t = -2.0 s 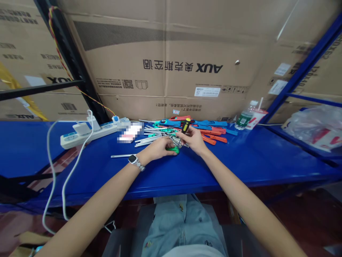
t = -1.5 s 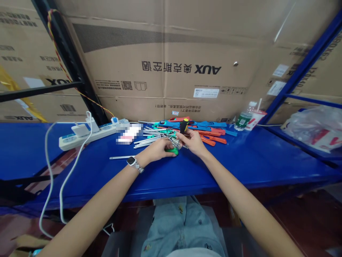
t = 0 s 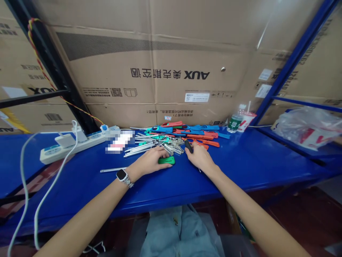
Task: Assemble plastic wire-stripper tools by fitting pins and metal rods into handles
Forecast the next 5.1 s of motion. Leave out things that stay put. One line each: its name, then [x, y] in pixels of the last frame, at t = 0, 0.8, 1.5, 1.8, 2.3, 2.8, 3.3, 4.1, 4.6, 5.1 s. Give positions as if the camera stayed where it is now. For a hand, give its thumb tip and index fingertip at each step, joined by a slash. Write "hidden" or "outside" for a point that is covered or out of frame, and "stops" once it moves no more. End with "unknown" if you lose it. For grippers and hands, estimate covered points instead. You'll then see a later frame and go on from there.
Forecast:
green plastic tool with metal rod: [162, 161] [154, 116] [152, 108] [150, 110] [148, 112] [150, 113] [151, 112] [166, 115] stops
blue plastic handle shell: hidden hidden hidden hidden hidden hidden hidden hidden [171, 132] [163, 127]
left hand: [173, 166]/[169, 160] [165, 137]/[167, 126] [155, 126]/[158, 124] [149, 132]/[151, 129] [147, 129]/[147, 130] [155, 132]/[153, 135] [156, 132]/[157, 134] [170, 134]/[171, 134] [169, 129]/[168, 130] [153, 123]/[153, 125]
right hand: [186, 147]/[189, 151] [170, 127]/[169, 129] [166, 130]/[164, 124] [166, 129]/[164, 125] [163, 127]/[161, 125] [164, 127]/[160, 123] [166, 126]/[161, 123] [172, 127]/[166, 122] [175, 134]/[176, 132] [170, 137]/[171, 136]

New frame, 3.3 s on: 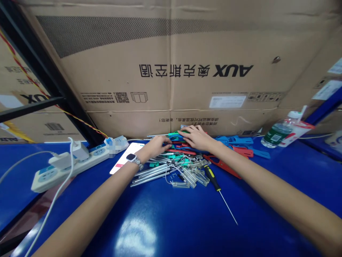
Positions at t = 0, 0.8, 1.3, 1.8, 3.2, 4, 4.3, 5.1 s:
green plastic tool with metal rod: [172, 135] [196, 141] stops
blue plastic handle shell: hidden hidden [189, 145] [180, 139] [191, 132] [202, 158] [194, 191] [192, 207]
left hand: [170, 146]/[172, 147] [188, 147]/[189, 147] [188, 143]/[186, 143] [168, 136]/[167, 138] [184, 137]/[181, 139] [189, 166]/[183, 168] [183, 203]/[177, 199] [189, 211]/[184, 193]
right hand: [184, 138]/[177, 133] [190, 139]/[182, 132] [196, 150]/[197, 147] [189, 153]/[190, 152] [206, 148]/[205, 138] [218, 140]/[212, 139] [198, 153]/[197, 152] [187, 159]/[180, 158]

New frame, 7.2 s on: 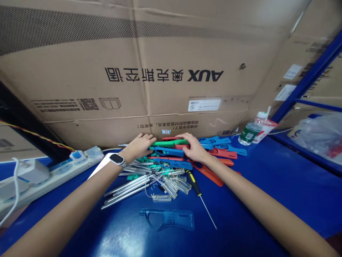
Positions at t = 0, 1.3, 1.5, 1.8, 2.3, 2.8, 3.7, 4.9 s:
green plastic tool with metal rod: [164, 143] [154, 152] stops
metal rod with wire and clear plastic part: hidden hidden hidden hidden hidden [146, 176] [145, 179] [150, 198]
left hand: [151, 150]/[153, 145] [150, 166]/[156, 161] [146, 179]/[150, 175] [153, 193]/[154, 194] [145, 192]/[151, 189] [135, 179]/[142, 175] [142, 184]/[144, 178] [158, 201]/[157, 196]
right hand: [185, 147]/[175, 138] [176, 164]/[171, 155] [168, 163]/[164, 156] [176, 167]/[170, 160] [165, 203]/[166, 197] [158, 182]/[160, 181] [155, 183]/[157, 178] [155, 198]/[160, 198]

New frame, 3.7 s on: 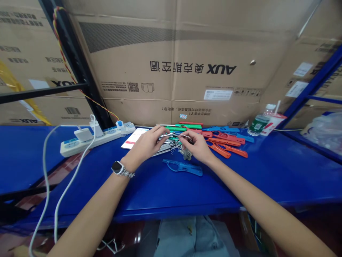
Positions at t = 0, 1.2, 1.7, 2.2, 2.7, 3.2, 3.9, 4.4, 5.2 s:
metal rod with wire and clear plastic part: [171, 136] [174, 147] [178, 149] [178, 155] [176, 158] [176, 159] [180, 163] [179, 164] [180, 167]
left hand: [169, 137]/[170, 135] [180, 149]/[179, 148] [173, 151]/[173, 154] [178, 156]/[177, 159] [174, 158]/[171, 165] [179, 163]/[178, 161] [180, 170]/[183, 174] [180, 171]/[185, 175] [182, 178]/[182, 178]
right hand: [178, 138]/[178, 139] [179, 144]/[180, 151] [186, 157]/[186, 152] [186, 159]/[184, 160] [183, 164]/[181, 164] [184, 164]/[181, 163] [184, 164]/[181, 163] [182, 165]/[180, 163] [188, 162]/[185, 158]

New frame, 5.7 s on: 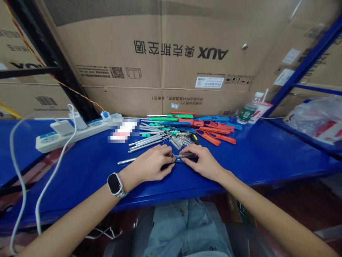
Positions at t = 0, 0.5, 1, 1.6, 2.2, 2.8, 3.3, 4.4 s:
blue plastic handle shell: [178, 159] [180, 158] [180, 159] [179, 160] [178, 160] [174, 159] [170, 158] [169, 158]
metal rod with wire and clear plastic part: [173, 156] [175, 155] [176, 156] [175, 156] [175, 157] [171, 154] [168, 153] [166, 153]
left hand: [174, 164]/[174, 166] [179, 158]/[177, 155] [178, 163]/[176, 156] [176, 162]/[178, 156] [175, 163]/[176, 153] [167, 156]/[170, 157] [168, 156]/[168, 156] [166, 154]/[165, 153]
right hand: [183, 158]/[180, 156] [183, 157]/[181, 153] [182, 158]/[180, 158] [185, 160]/[178, 159] [184, 165]/[179, 161] [184, 159]/[180, 161] [171, 154]/[170, 156] [172, 154]/[170, 155]

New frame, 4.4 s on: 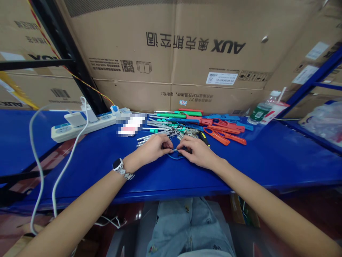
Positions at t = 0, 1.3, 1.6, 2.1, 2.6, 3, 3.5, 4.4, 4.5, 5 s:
left hand: [174, 151]/[172, 150] [172, 148]/[172, 150] [168, 149]/[172, 152] [168, 148]/[172, 152] [170, 148]/[171, 150] [169, 147]/[171, 149] [167, 147]/[172, 149] [167, 153]/[174, 147] stops
right hand: [179, 151]/[177, 151] [179, 150]/[177, 152] [179, 150]/[177, 152] [179, 150]/[177, 150] [179, 150]/[177, 150] [179, 150]/[177, 149] [179, 150]/[176, 152] [178, 160]/[175, 151] stops

